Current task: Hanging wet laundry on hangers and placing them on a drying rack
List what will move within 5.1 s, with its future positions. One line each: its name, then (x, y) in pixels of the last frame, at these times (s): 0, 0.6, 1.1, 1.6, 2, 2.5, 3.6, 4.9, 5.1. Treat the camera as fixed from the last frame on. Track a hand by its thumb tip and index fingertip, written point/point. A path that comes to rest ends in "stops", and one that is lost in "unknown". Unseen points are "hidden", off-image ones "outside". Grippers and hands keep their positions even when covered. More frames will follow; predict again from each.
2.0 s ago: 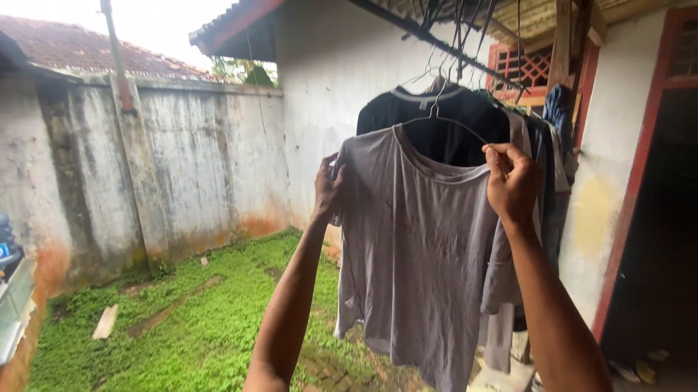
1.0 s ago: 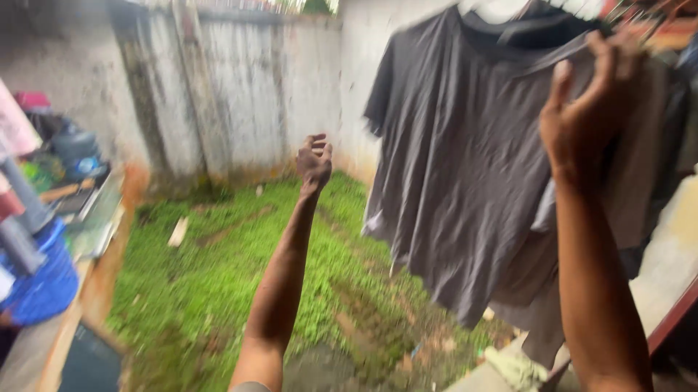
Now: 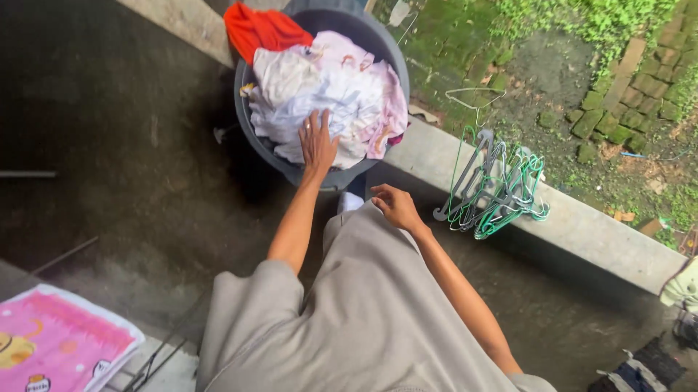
white lettered tank top: (300, 120) (301, 120) (324, 142) (406, 232) (503, 309) outside (427, 269) (424, 190) (412, 175)
left hand: (338, 139)/(328, 115) (361, 115)/(355, 96) (380, 152)/(380, 151) (481, 327)/(489, 300) outside/(649, 381) outside (497, 278)/(524, 264) (502, 197)/(503, 191) (494, 187)/(491, 187)
right hand: (376, 201)/(373, 191) (374, 188)/(373, 178) (392, 177)/(409, 147) (453, 281)/(450, 276) outside outside (409, 387)/(413, 357) (517, 230)/(510, 239) (500, 205)/(498, 204)

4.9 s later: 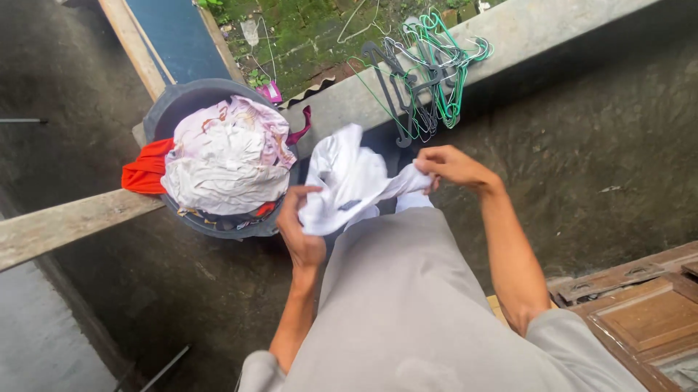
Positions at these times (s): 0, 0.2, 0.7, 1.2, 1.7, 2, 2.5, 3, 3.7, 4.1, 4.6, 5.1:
white lettered tank top: (349, 183) (338, 155) (348, 128) (361, 139) (325, 194) (313, 188) (372, 211) (446, 284) (402, 231) (443, 239) (407, 270) (425, 287)
green wire hanger: (390, 96) (390, 96) (392, 85) (391, 65) (388, 151) (380, 248) (378, 210) (454, 266) (390, 192) (398, 203) (462, 231) (537, 247)
left hand: (314, 206)/(322, 191) (330, 181)/(334, 178) (324, 158)/(317, 150) (333, 179)/(330, 162) (313, 188)/(307, 174) (306, 177)/(299, 149) (365, 214)/(369, 195) (451, 250)/(437, 242) (343, 222)/(329, 201) (361, 216)/(362, 198) (330, 230)/(319, 210) (358, 209)/(352, 182)
right hand: (415, 162)/(420, 172) (422, 124)/(419, 125) (414, 107)/(419, 107) (418, 97)/(415, 97) (406, 168)/(400, 161) (403, 248)/(393, 245) (387, 222)/(380, 224) (489, 301)/(471, 273) (522, 193)/(522, 194) (539, 294)/(555, 256) (540, 249)/(543, 247) (594, 282)/(596, 273)

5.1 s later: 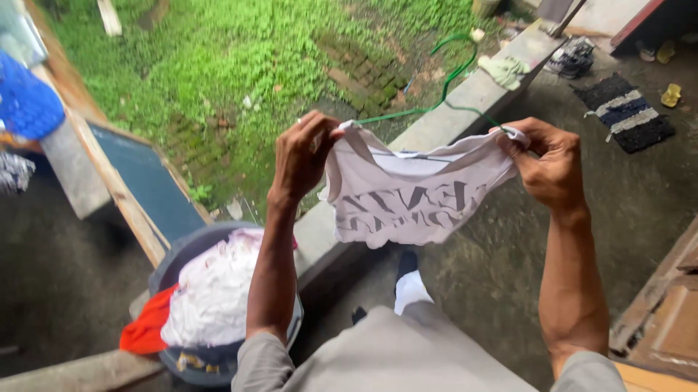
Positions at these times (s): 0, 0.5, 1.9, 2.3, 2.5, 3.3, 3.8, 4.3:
white lettered tank top: (409, 196) (465, 138) outside outside outside hidden hidden hidden
green wire hanger: (440, 111) (507, 20) outside outside outside hidden hidden hidden
cream printed t-shirt: (213, 305) (213, 305) (213, 305) (213, 305) (213, 305) (213, 305) (233, 285) (229, 283)
left hand: (340, 130)/(334, 132) (399, 29)/(387, 36) outside outside outside (307, 258)/(299, 259) (226, 294)/(211, 291) (204, 286)/(202, 289)
right hand: (498, 136)/(496, 134) (578, 69)/(579, 79) outside outside outside (352, 223)/(348, 218) (327, 287)/(319, 283) (269, 286)/(263, 279)

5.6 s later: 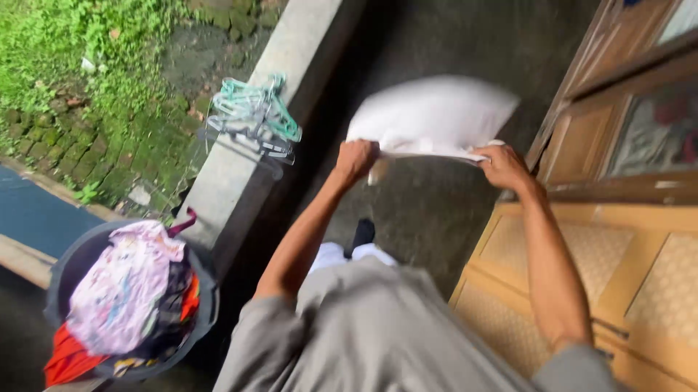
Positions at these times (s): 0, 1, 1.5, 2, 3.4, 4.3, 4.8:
cream printed t-shirt: (431, 118) (318, 239) (262, 232) (272, 202) (221, 223) (250, 248) (241, 279)
black plastic hanger: (251, 139) (251, 139) (251, 139) (244, 118) (224, 247) (264, 225) (199, 263)
left hand: (377, 154)/(368, 148) (310, 260)/(307, 243) (291, 250)/(288, 238) (278, 245)/(272, 230) (231, 212)/(218, 207) (204, 197)/(190, 204) (103, 297)/(109, 291)
right hand: (482, 158)/(477, 158) (373, 247)/(379, 247) (314, 191)/(313, 187) (291, 148)/(291, 136) (305, 211)/(300, 213) (318, 164)/(288, 189) (315, 183)/(311, 175)

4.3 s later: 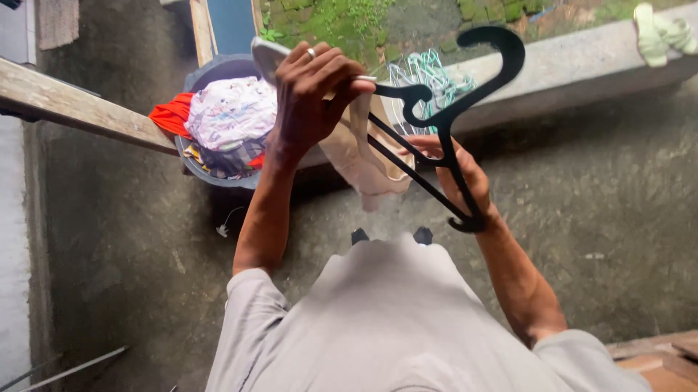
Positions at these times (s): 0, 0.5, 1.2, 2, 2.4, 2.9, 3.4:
cream printed t-shirt: (354, 147) (325, 156) (332, 142) (309, 142) (368, 107) (399, 89) (481, 41)
black plastic hanger: (428, 125) (368, 85) (313, 76) (326, 68) (427, 21) (440, 1) outside
left hand: (375, 82)/(359, 78) (263, 60)/(260, 65) (241, 44)/(252, 60) (275, 53)/(258, 46) (261, 33)/(258, 22) outside/(332, 2) outside
right hand: (458, 155)/(413, 149) (434, 167)/(440, 159) (417, 164)/(429, 164) (415, 118)/(418, 119) (501, 87)/(507, 90) (488, 81)/(493, 81) outside

